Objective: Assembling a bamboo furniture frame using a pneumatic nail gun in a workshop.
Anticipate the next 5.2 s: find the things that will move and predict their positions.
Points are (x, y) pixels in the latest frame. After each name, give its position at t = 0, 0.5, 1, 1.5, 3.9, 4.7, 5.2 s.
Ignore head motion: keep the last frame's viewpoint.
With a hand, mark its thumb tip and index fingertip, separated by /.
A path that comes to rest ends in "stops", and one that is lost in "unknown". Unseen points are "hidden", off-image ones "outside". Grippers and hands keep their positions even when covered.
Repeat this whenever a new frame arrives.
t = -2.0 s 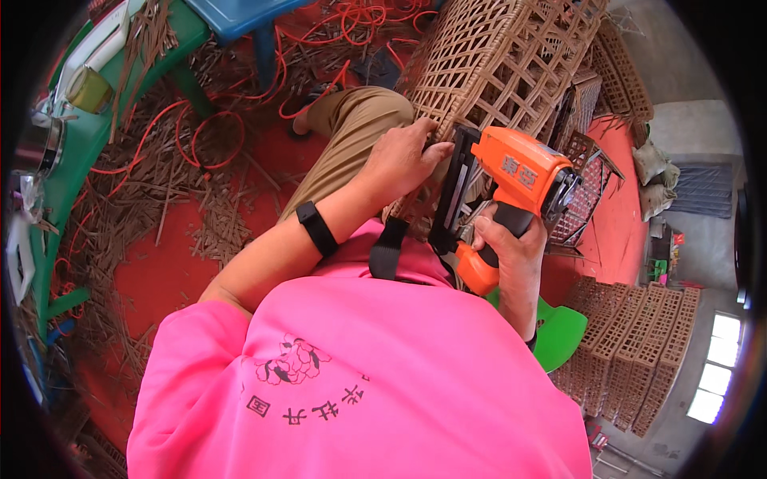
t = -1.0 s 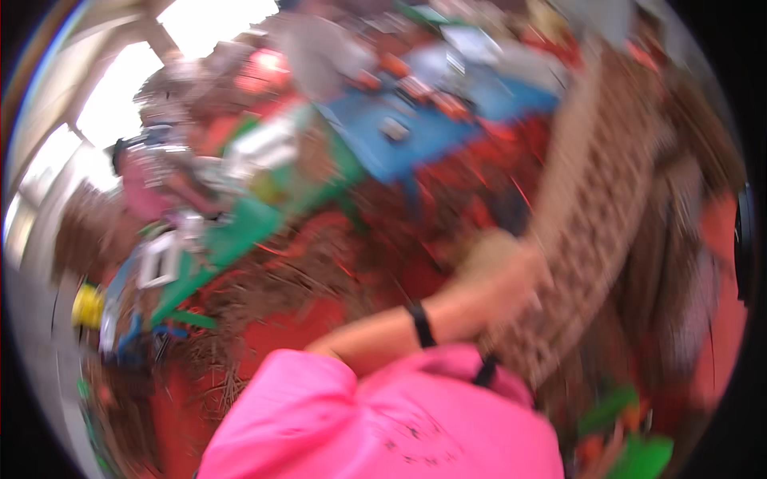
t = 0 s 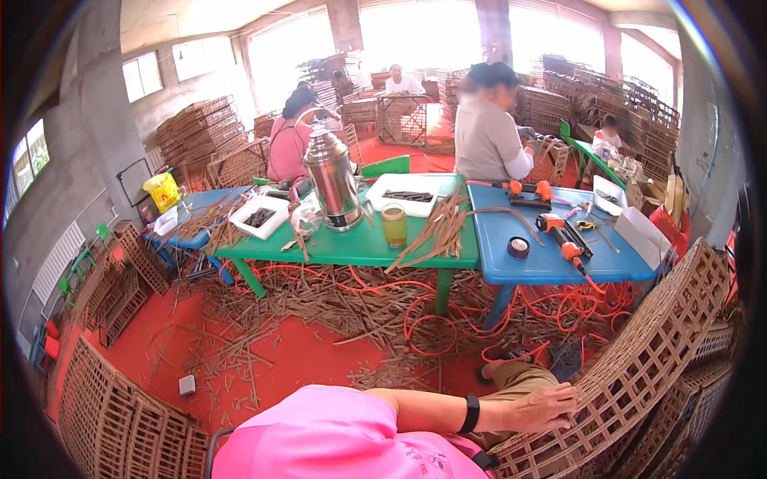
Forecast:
woven bamboo lattice frame: (629, 365) (623, 367) (624, 366) (624, 369) (586, 403) (625, 364) (599, 393)
left hand: (564, 426)/(569, 414) (566, 423)/(563, 412) (572, 417)/(562, 410) (567, 413)/(556, 408) (573, 371)/(573, 371) (592, 381)/(595, 352) (597, 361)/(598, 347)
right hand: outside outside outside outside outside (603, 422)/(597, 423) (607, 396)/(603, 397)

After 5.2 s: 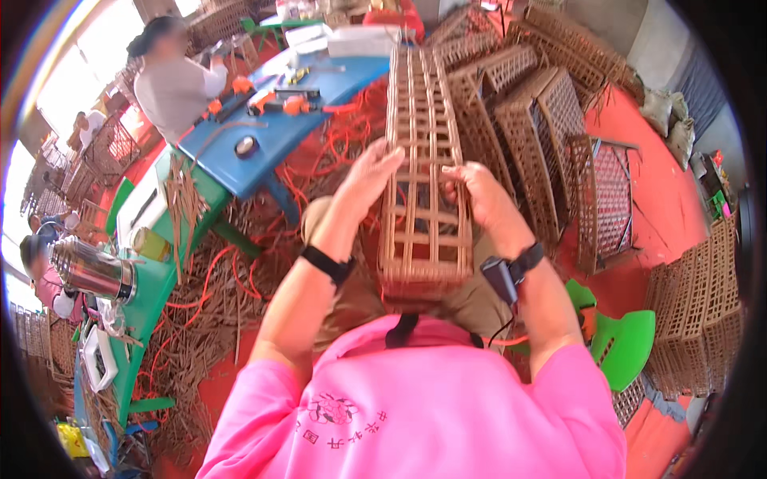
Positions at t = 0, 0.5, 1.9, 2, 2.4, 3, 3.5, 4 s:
woven bamboo lattice frame: (424, 174) (438, 206) (407, 150) stops
left hand: (390, 154)/(382, 143) (405, 279)/(391, 227) (373, 96)/(355, 102) (375, 98)/(356, 102) (381, 101)/(357, 103) (431, 52)/(454, 35) (438, 54)/(457, 52) (455, 57)/(468, 51)
right hand: (434, 169)/(433, 172) (487, 242)/(473, 206) (430, 116)/(446, 96) (440, 103)/(460, 84) (441, 82)/(466, 71) (442, 93)/(469, 86) (443, 90)/(466, 89) (451, 85)/(471, 89)

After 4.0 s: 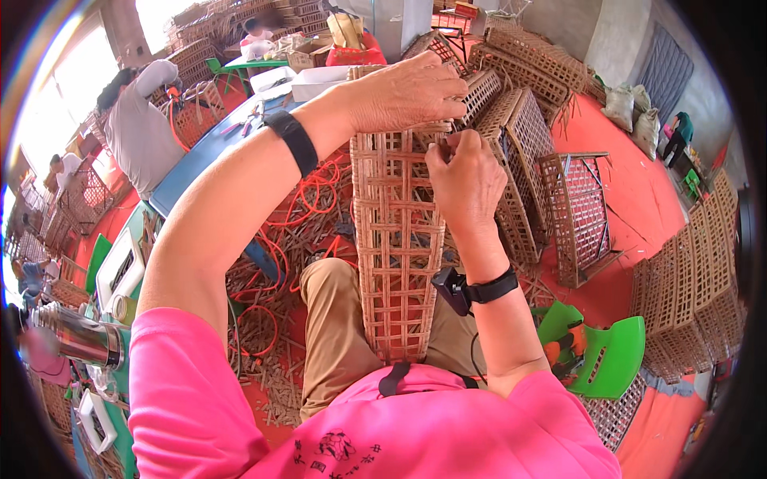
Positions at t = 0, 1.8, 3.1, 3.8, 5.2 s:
left hand: (440, 117)/(453, 109) (456, 120)/(456, 111) (432, 128)/(427, 125) (428, 123)/(419, 126) (441, 115)/(432, 120)
right hand: (437, 147)/(456, 149) (447, 123)/(459, 118) (443, 137)/(452, 124) (437, 132)/(451, 120) (443, 128)/(438, 114)

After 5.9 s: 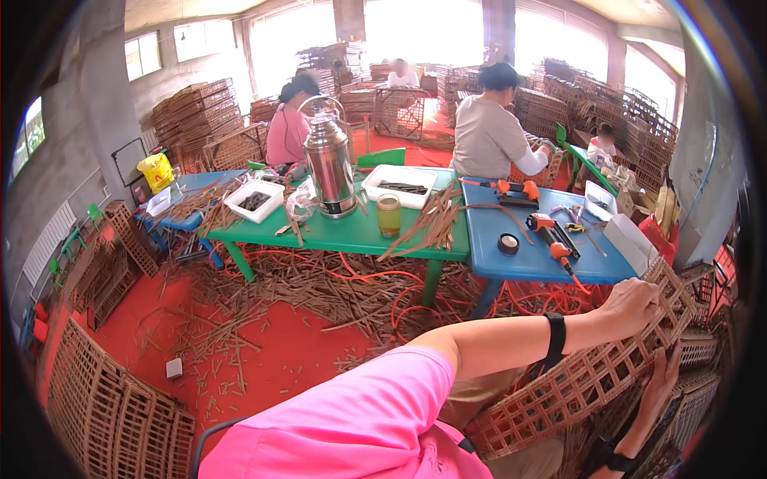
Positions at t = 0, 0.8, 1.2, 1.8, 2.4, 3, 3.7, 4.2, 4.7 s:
woven bamboo lattice frame: (587, 377) (602, 372) (601, 369) (601, 369) (601, 356) (597, 362) (603, 363) (611, 352) (615, 355)
left hand: (652, 309)/(647, 310) (648, 294)/(641, 274) (643, 292)/(640, 264) (639, 292)/(640, 266) (675, 303)/(680, 289) (671, 314)/(675, 295) (671, 320)/(675, 299) (676, 313)/(677, 291) (681, 320)/(685, 294)
right hand: (666, 349)/(676, 339) (659, 352)/(669, 339) (662, 347)/(671, 341) (678, 312)/(689, 292) (679, 311)/(683, 292) (678, 311)/(681, 287) (670, 301)/(673, 275) (680, 322)/(688, 295) (686, 331)/(699, 307)

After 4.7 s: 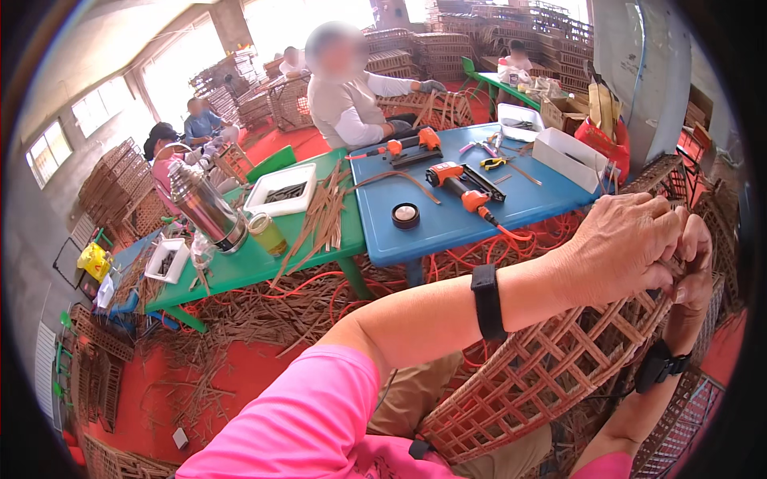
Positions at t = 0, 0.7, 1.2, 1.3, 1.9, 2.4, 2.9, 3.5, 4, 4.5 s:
left hand: (661, 282)/(662, 245) (668, 301)/(679, 250) (678, 277)/(684, 246) (675, 274)/(679, 245) (677, 279)/(690, 227) (679, 282)/(689, 243) stops
right hand: (672, 299)/(687, 250) (686, 304)/(696, 268) (694, 280)/(702, 267) unknown

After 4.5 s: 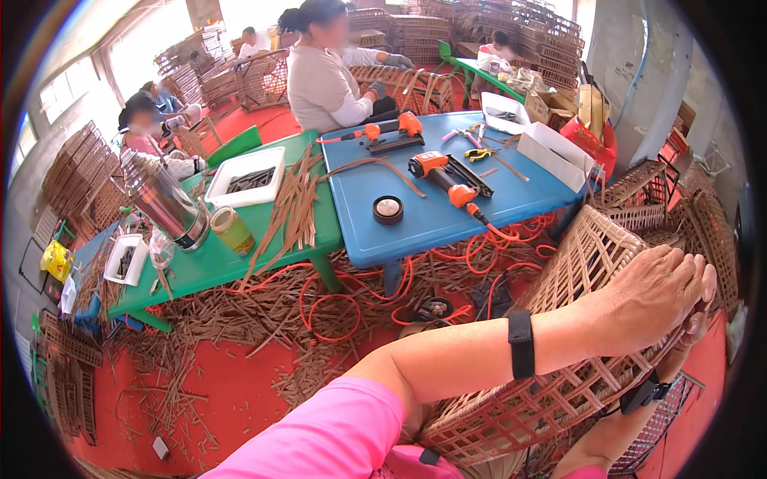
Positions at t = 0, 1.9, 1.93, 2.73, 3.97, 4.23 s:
left hand: (683, 307)/(697, 273) (677, 307)/(683, 284) stops

